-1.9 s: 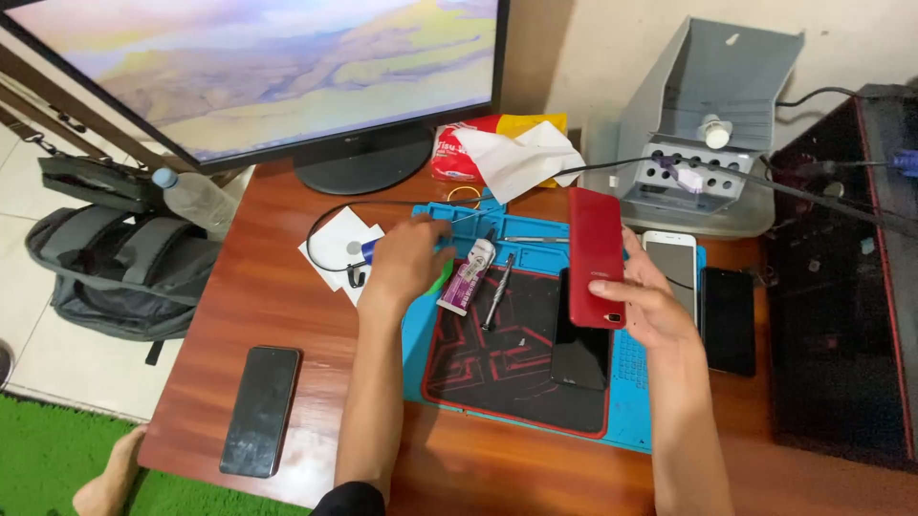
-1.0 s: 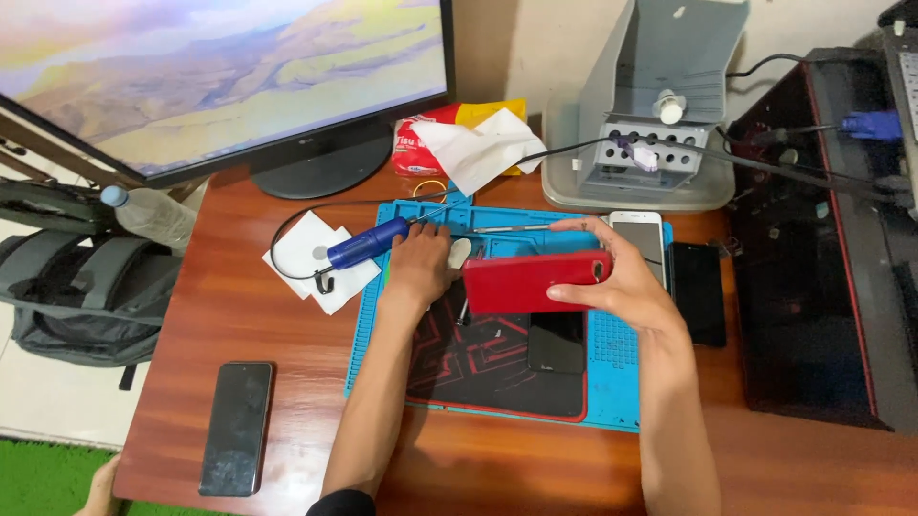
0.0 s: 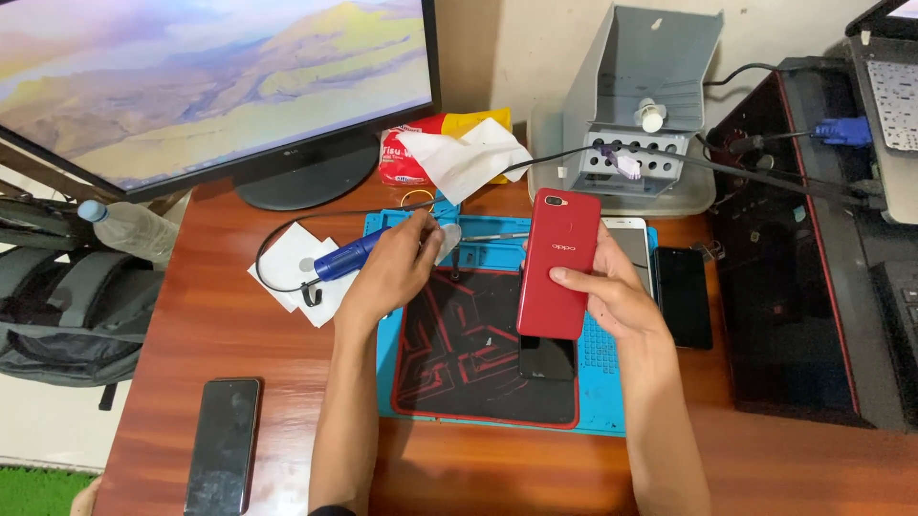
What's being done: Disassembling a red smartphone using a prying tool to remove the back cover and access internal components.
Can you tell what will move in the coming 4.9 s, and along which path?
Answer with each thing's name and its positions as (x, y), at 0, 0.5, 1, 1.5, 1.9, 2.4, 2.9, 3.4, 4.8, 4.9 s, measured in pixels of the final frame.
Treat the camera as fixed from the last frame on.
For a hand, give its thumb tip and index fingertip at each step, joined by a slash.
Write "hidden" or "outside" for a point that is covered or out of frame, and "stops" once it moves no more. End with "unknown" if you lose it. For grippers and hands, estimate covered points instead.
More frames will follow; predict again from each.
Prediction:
red smartphone: (558, 264) (557, 262) (556, 263) (559, 262) (557, 261) (560, 260) (563, 264) (585, 262) (569, 261) (569, 261)
thin silver prying pick: (448, 241) (465, 252) (460, 243) (457, 236) (449, 235) (449, 235) (441, 267) (454, 250) (522, 266) (522, 266)
slim metal screwdriver: (456, 258) (469, 230) (467, 218) (472, 217) (471, 223) (473, 221) (470, 268) (486, 266) hidden hidden
left hand: (437, 234)/(440, 236) (462, 246)/(460, 241) (467, 263)/(464, 259) (467, 256)/(448, 239) (443, 254)/(439, 238) (440, 254)/(435, 238) (439, 290)/(431, 271) (477, 271)/(444, 267) (519, 265)/(526, 277) (520, 264)/(525, 276)
right hand: (557, 281)/(566, 217) (556, 279)/(566, 215) (554, 279)/(564, 216) (556, 277)/(566, 215) (554, 279)/(567, 213) (555, 280)/(568, 213) (559, 282)/(563, 221) (583, 277)/(581, 220) (566, 277)/(578, 213) (561, 275)/(576, 209)

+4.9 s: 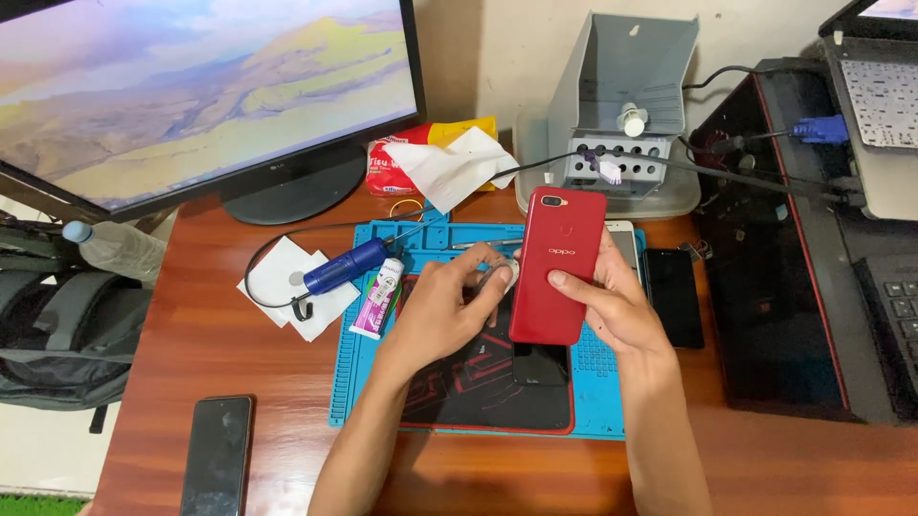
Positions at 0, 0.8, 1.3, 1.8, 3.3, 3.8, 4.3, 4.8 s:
red smartphone: (556, 267) (556, 262) (562, 260) (563, 264) (546, 279) (567, 262) (577, 251) (610, 233)
thin silver prying pick: (509, 274) (506, 272) (506, 287) (509, 286) (498, 281) (510, 304) (511, 315) (524, 291)
left hand: (507, 273)/(513, 284) (500, 271)/(501, 283) (505, 277)/(512, 293) (509, 270)/(518, 286) (497, 267)/(501, 288) (513, 288)/(510, 315) (519, 303)/(517, 325) (518, 283)/(517, 308)
right hand: (550, 281)/(562, 215) (540, 278)/(569, 203) (544, 274)/(565, 204) (553, 279)/(574, 210) (540, 295)/(549, 225) (548, 269)/(564, 215) (562, 254)/(584, 208) (603, 233)/(626, 196)

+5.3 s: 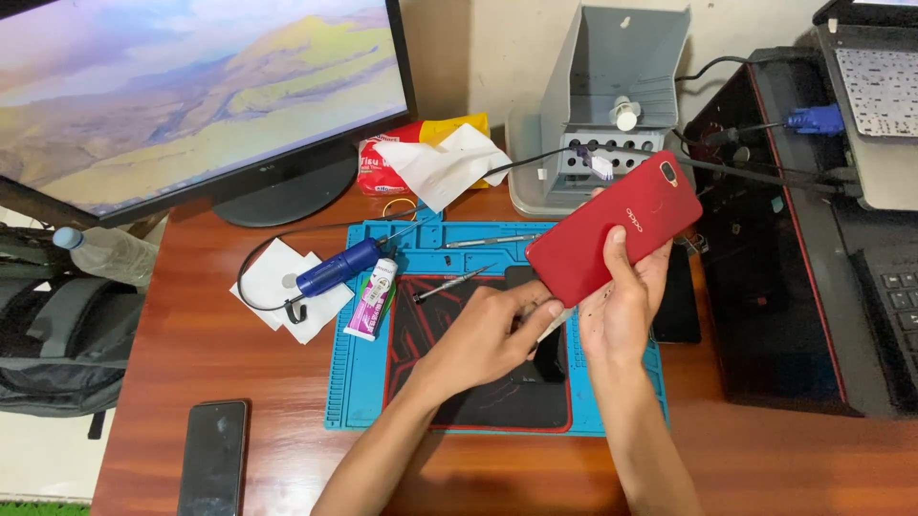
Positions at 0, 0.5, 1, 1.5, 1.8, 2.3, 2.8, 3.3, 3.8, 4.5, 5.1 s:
red smartphone: (614, 229) (563, 217) (517, 291) (523, 289) (523, 283) (511, 288) (519, 291) (517, 290) (516, 295) (517, 301) (531, 302)
thin silver prying pick: (555, 321) (468, 258) (446, 246) (455, 275) (461, 270) (452, 272) (454, 285) hidden hidden hidden hidden
left hand: (553, 304)/(553, 327) (463, 237)/(475, 256) (437, 232)/(443, 261) (453, 253)/(451, 284) (457, 251)/(455, 280) (452, 252)/(449, 272) (461, 258)/(457, 268) (458, 253)/(459, 263) (471, 271)/(468, 263) (469, 278)/(469, 266) (474, 273)/(488, 255)
right hand: (615, 222)/(652, 191) (702, 221)/(600, 174) (540, 243)/(470, 276) (551, 240)/(484, 274) (548, 240)/(486, 265) (537, 250)/(476, 271) (549, 253)/(483, 277) (545, 256)/(485, 273) (551, 251)/(505, 264) (543, 244)/(503, 273) (565, 257)/(493, 284)

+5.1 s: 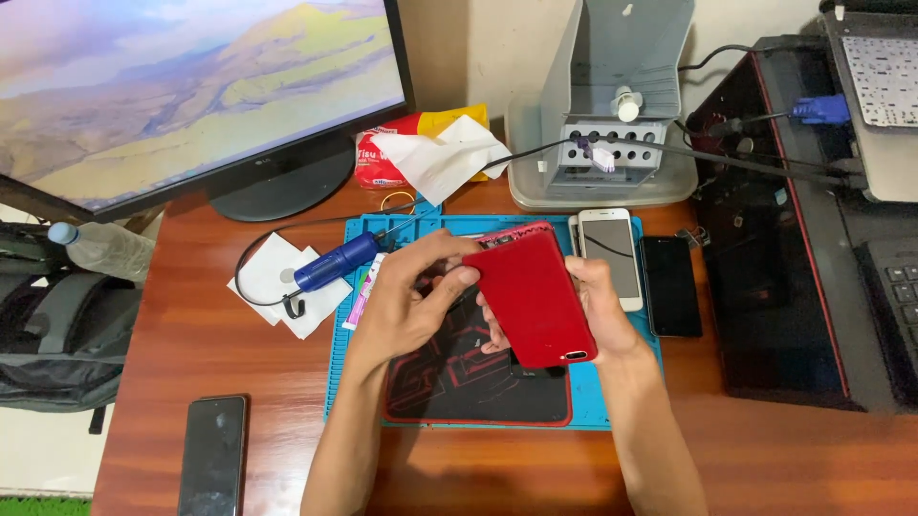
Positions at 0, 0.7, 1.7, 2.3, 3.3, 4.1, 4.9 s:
red smartphone: (531, 295) (537, 289) (528, 287) (511, 316) (509, 340) (508, 294) (505, 284)
left hand: (473, 266)/(487, 248) (475, 258)/(473, 215) (520, 286)/(507, 211) (548, 332)/(490, 260) (481, 259)/(490, 283) (502, 292)/(504, 212) (492, 284)/(508, 206)
right hand: (565, 250)/(492, 277) (575, 243)/(495, 271) (563, 244)/(512, 268) (519, 286)/(535, 316) (523, 333)/(482, 302) (494, 312)/(498, 258) (494, 308)/(494, 245)

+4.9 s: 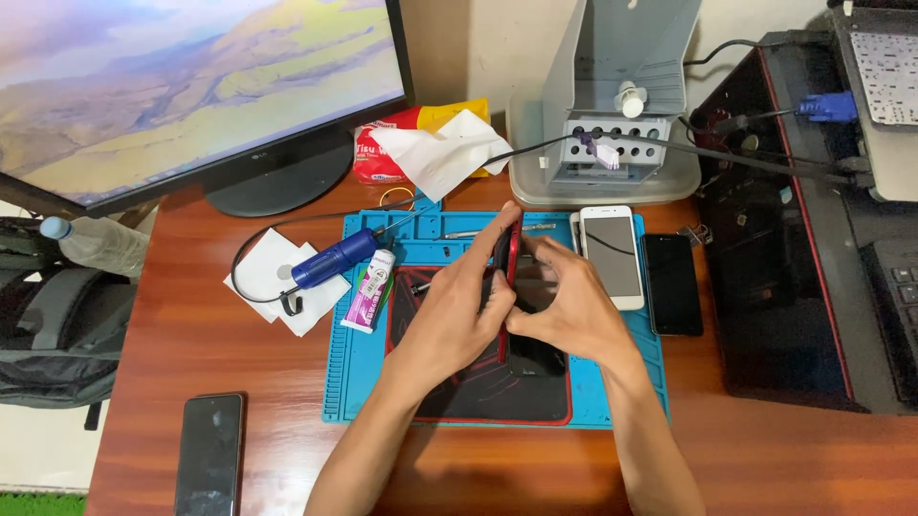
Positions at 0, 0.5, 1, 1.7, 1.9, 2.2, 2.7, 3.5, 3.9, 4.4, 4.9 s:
red smartphone: (509, 284) (510, 284) (515, 277) (522, 260) (529, 258) (539, 275) (558, 260) (550, 251) (550, 253) (545, 254) (533, 262)
left hand: (497, 284)/(514, 205) (499, 292)/(509, 203) (490, 294)/(506, 209) (503, 274)/(511, 202) (508, 269)/(522, 217) (540, 324)/(585, 286) (560, 327)/(563, 275) (529, 289)/(544, 241) (527, 289)/(544, 243) (524, 287)/(536, 236) (513, 285)/(523, 239)
right hand: (497, 308)/(498, 244) (502, 314)/(502, 242) (504, 319)/(508, 241) (503, 307)/(504, 229) (491, 304)/(502, 222) (588, 242)/(536, 258) (594, 308)/(551, 205) (527, 310)/(575, 175) (526, 312)/(576, 175) (524, 319)/(575, 177) (511, 329)/(560, 180)

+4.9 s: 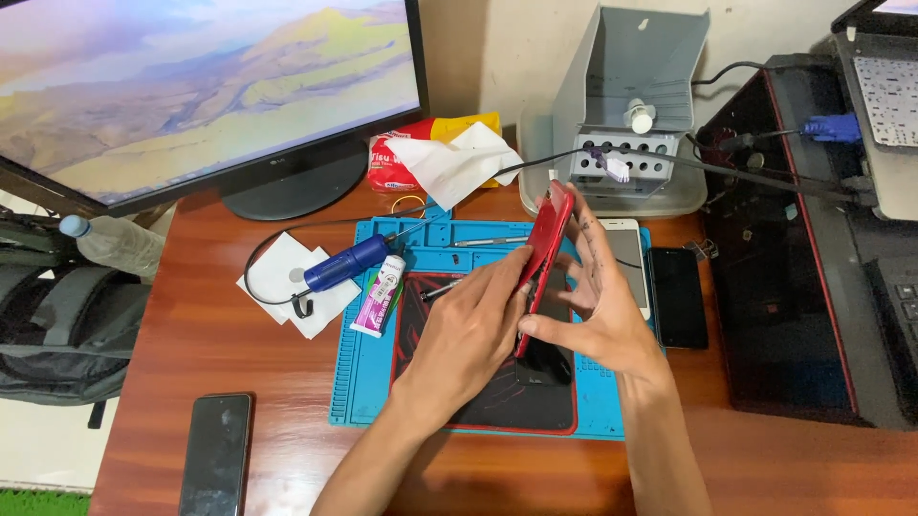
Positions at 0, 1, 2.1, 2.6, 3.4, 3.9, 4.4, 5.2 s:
red smartphone: (544, 268) (531, 280) (511, 288) (502, 295) (506, 294) (513, 320) (547, 313) (565, 293)
red phone back cover: hidden (525, 269) (502, 274) (492, 281) (493, 286) (486, 325) (440, 325) (477, 297)
left hand: (523, 291)/(534, 246) (520, 286)/(518, 246) (502, 272)/(497, 244) (495, 283)/(480, 246) (488, 296)/(472, 260) (469, 285)/(481, 267) (440, 253)/(405, 309) (445, 257)/(471, 249)
right hand: (521, 333)/(571, 191) (506, 353)/(547, 199) (493, 369)/(522, 213) (490, 381)/(515, 224) (478, 373)/(507, 238) (499, 393)/(518, 236) (544, 352)/(547, 289) (501, 309)/(535, 257)

